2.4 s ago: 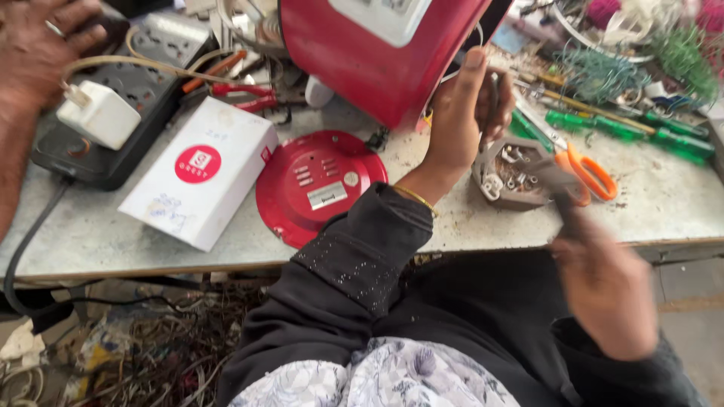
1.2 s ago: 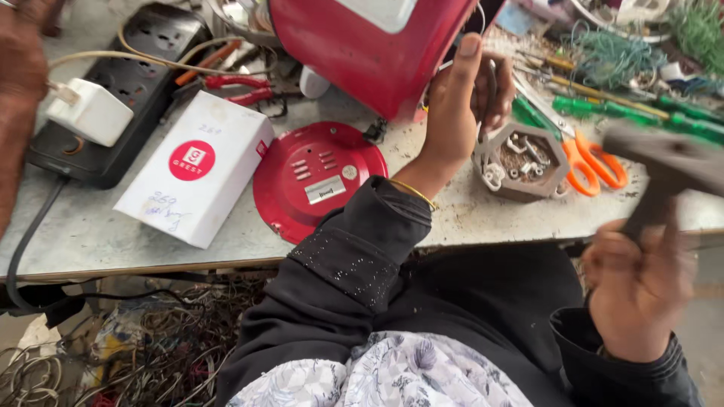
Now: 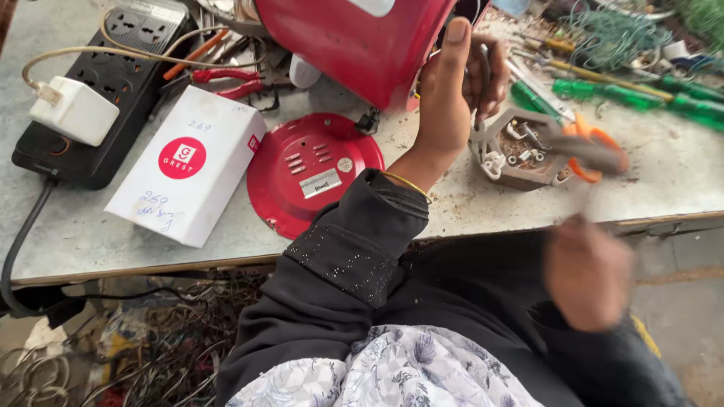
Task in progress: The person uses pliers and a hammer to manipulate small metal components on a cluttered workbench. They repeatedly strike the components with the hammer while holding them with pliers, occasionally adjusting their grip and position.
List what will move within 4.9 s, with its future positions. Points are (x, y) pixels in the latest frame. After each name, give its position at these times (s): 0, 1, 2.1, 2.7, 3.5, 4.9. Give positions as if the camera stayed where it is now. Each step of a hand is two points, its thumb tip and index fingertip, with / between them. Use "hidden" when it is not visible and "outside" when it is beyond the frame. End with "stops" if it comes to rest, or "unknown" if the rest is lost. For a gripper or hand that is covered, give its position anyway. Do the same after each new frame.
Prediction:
dark metal hammer: (585, 187) (529, 185) (668, 157) stops
silver metal pliers: (484, 96) (476, 108) (526, 126) (495, 128) (531, 130) (513, 124)
small white and metal component: (493, 165) (484, 173) (532, 145) (524, 145) (555, 130) (559, 120)
left hand: (452, 33)/(490, 80) (449, 42)/(489, 88) (522, 140)/(534, 136) (457, 97)/(493, 112) (572, 133)/(555, 112) (549, 119)/(548, 120)
right hand: (563, 234)/(562, 211) (528, 225)/(534, 176) (525, 147)/(522, 130) (528, 151)/(533, 138) (549, 145)/(546, 145) (563, 136)/(570, 132)

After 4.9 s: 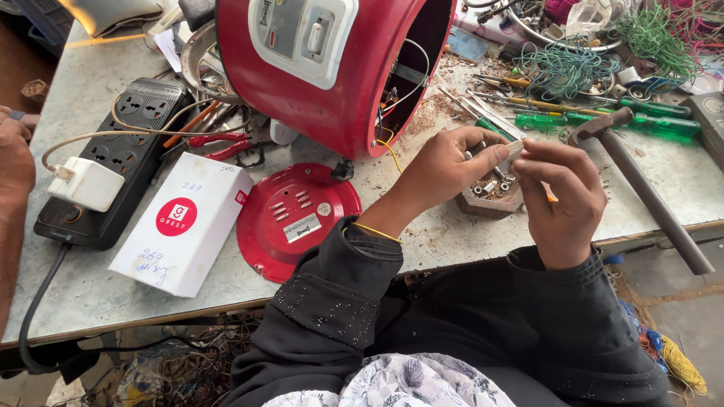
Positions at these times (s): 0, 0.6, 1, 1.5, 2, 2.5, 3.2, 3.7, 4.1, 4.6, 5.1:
silver metal pliers: (473, 157) (478, 157) (478, 156) (477, 159) (476, 157) (420, 144) (434, 135) (451, 126) (455, 129) (449, 137) (457, 144)
small white and metal component: (512, 150) (512, 143) (515, 142) (514, 144) (516, 144) (502, 169) (480, 189) (481, 186) (480, 187) (478, 189) (473, 193)
left hand: (503, 151)/(506, 149) (507, 149)/(503, 136) (510, 146)/(503, 134) (508, 149)/(505, 131) (507, 147)/(507, 134) (432, 90)/(455, 74) (447, 112)/(441, 95) (461, 119)/(458, 88) (471, 117)/(476, 97) (451, 102)/(452, 83) (459, 108)/(461, 91)
right hand: (518, 166)/(522, 163) (528, 151)/(535, 149) (530, 155)/(535, 145) (527, 151)/(533, 147) (517, 159)/(532, 129) (503, 177)/(508, 154) (491, 200)/(481, 185) (488, 196)/(493, 189) (488, 198)/(491, 190) (489, 197)/(487, 191) (485, 199)/(482, 193)

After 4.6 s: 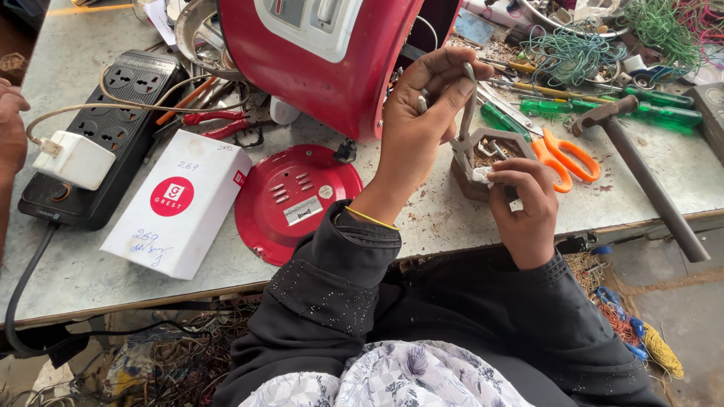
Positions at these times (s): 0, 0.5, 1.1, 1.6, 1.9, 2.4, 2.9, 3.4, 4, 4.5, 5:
dark metal hammer: (637, 165) (637, 165) (637, 165) (637, 165) (632, 163) (624, 175) (513, 202) (529, 184) (495, 185) (531, 190) (556, 182)
silver metal pliers: (462, 119) (468, 127) (444, 128) (436, 125) (433, 127) (451, 118) (455, 110) (447, 109) (443, 110) (436, 115) (447, 119)
small white and metal component: (484, 175) (480, 178) (473, 168) (456, 163) (457, 165) (459, 167) hidden hidden hidden (450, 158) (453, 160)
left hand: (466, 82)/(468, 63) (471, 90)/(475, 72) (425, 91)/(459, 101) (422, 86)/(453, 93) (435, 70)/(446, 86) (471, 74)/(473, 81) (472, 52)/(482, 69) (463, 50)/(469, 72) (455, 60)/(466, 79) (438, 57)/(460, 83) (460, 78)/(485, 94)
right hand: (494, 184)/(493, 177) (490, 185)/(488, 179) (497, 194)/(501, 165) (610, 195)/(620, 175) (633, 187)/(646, 164) (603, 202)/(623, 165) (521, 236)/(517, 188) (534, 218)/(528, 165) (508, 213)/(497, 167) (533, 220)/(538, 175) (549, 213)/(566, 164)

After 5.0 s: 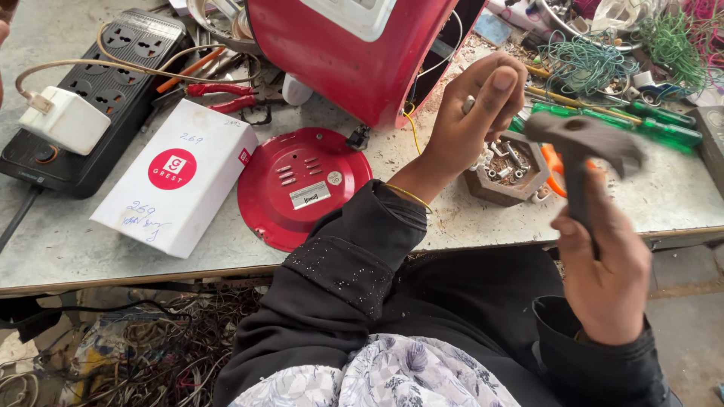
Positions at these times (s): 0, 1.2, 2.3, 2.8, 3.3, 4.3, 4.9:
dark metal hammer: (579, 190) (642, 169) (682, 182) stops
silver metal pliers: (481, 116) (478, 126) (453, 98) (509, 161) hidden hidden (499, 105)
small white and metal component: (482, 158) (479, 163) (551, 138) (544, 146) hidden hidden (528, 150)
left hand: (504, 75)/(521, 95) (489, 80)/(508, 98) (483, 69)/(481, 75) (532, 156)/(540, 133) (364, 118)/(455, 171) (522, 99)/(533, 41) (506, 94)/(522, 71)
right hand: (567, 220)/(591, 173) (624, 200)/(673, 150) (562, 128)/(561, 117) (546, 153)/(556, 144) (574, 148)/(526, 153) (488, 137)/(509, 94) (526, 158)/(528, 142)

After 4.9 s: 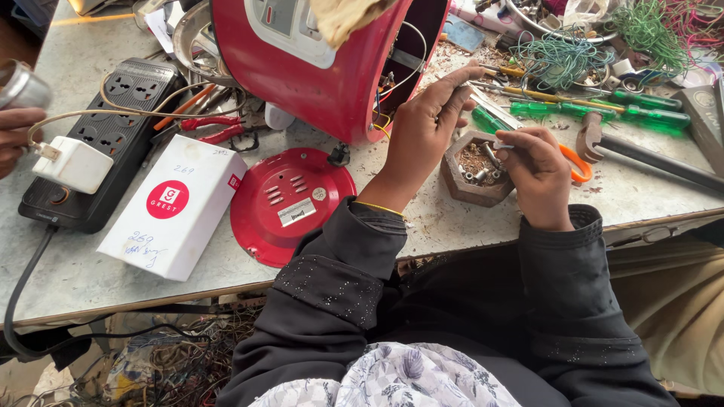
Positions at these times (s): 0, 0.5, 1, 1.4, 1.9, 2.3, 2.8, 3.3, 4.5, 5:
silver metal pliers: (458, 107) (453, 116) (448, 119) (447, 123) (436, 116) (435, 103) (432, 93) (423, 89) (463, 84) (457, 84)
small white and metal component: (502, 146) (487, 144) (498, 140) (496, 133) (490, 133) hidden hidden hidden hidden hidden
left hand: (462, 96)/(474, 72) (453, 91)/(466, 73) (445, 86)/(457, 75) (452, 94)/(464, 80) (446, 88)/(453, 64) (448, 83)/(452, 71) (455, 79)/(460, 56) (444, 72)/(448, 53) (479, 82)/(483, 74) (474, 79)/(479, 71)
right hand: (502, 154)/(501, 138) (492, 157)/(487, 146) (507, 143)/(501, 131) (513, 135)/(509, 124) (508, 134)/(499, 127) (507, 122)/(502, 126) (456, 103)/(456, 106) (456, 114)/(456, 115) (462, 114)/(462, 112) (467, 115)/(467, 113)

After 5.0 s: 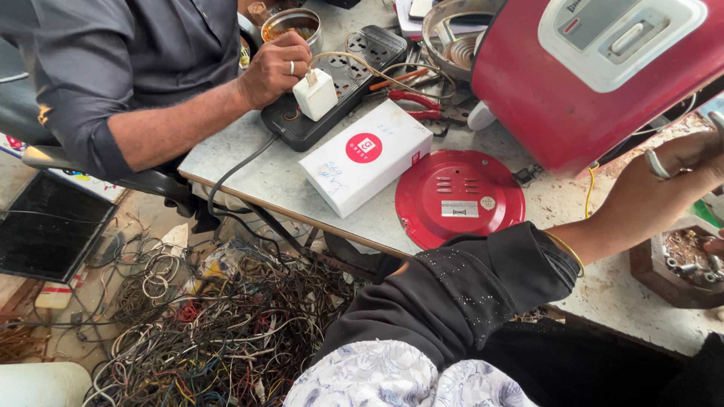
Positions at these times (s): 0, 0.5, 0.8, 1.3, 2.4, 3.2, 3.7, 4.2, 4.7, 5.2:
dark metal hammer: outside outside outside outside outside outside outside outside outside (708, 284)
silver metal pliers: (692, 164) (671, 181) (686, 188) (683, 186) (687, 186) (652, 190) (640, 190) (647, 198) (638, 196) (630, 193)
small white and metal component: hidden (708, 231) (716, 237) (721, 237) (722, 238) (676, 242) (656, 244) (657, 244) (650, 238) hidden
left hand: (723, 168)/outside (676, 155)/(708, 150) (693, 148)/(715, 148) (692, 148)/(714, 157) (702, 156)/(720, 156) (684, 154)/(687, 155) (637, 141)/(653, 170) (664, 160)/(695, 163) (652, 151)/(656, 175) (649, 153)/(654, 183)
right hand: (677, 200)/(675, 198) (721, 242)/(714, 230) (720, 245)/(714, 231) (718, 250)/(721, 232) (716, 248)/(723, 232) outside outside outside outside (693, 296)/(721, 259)

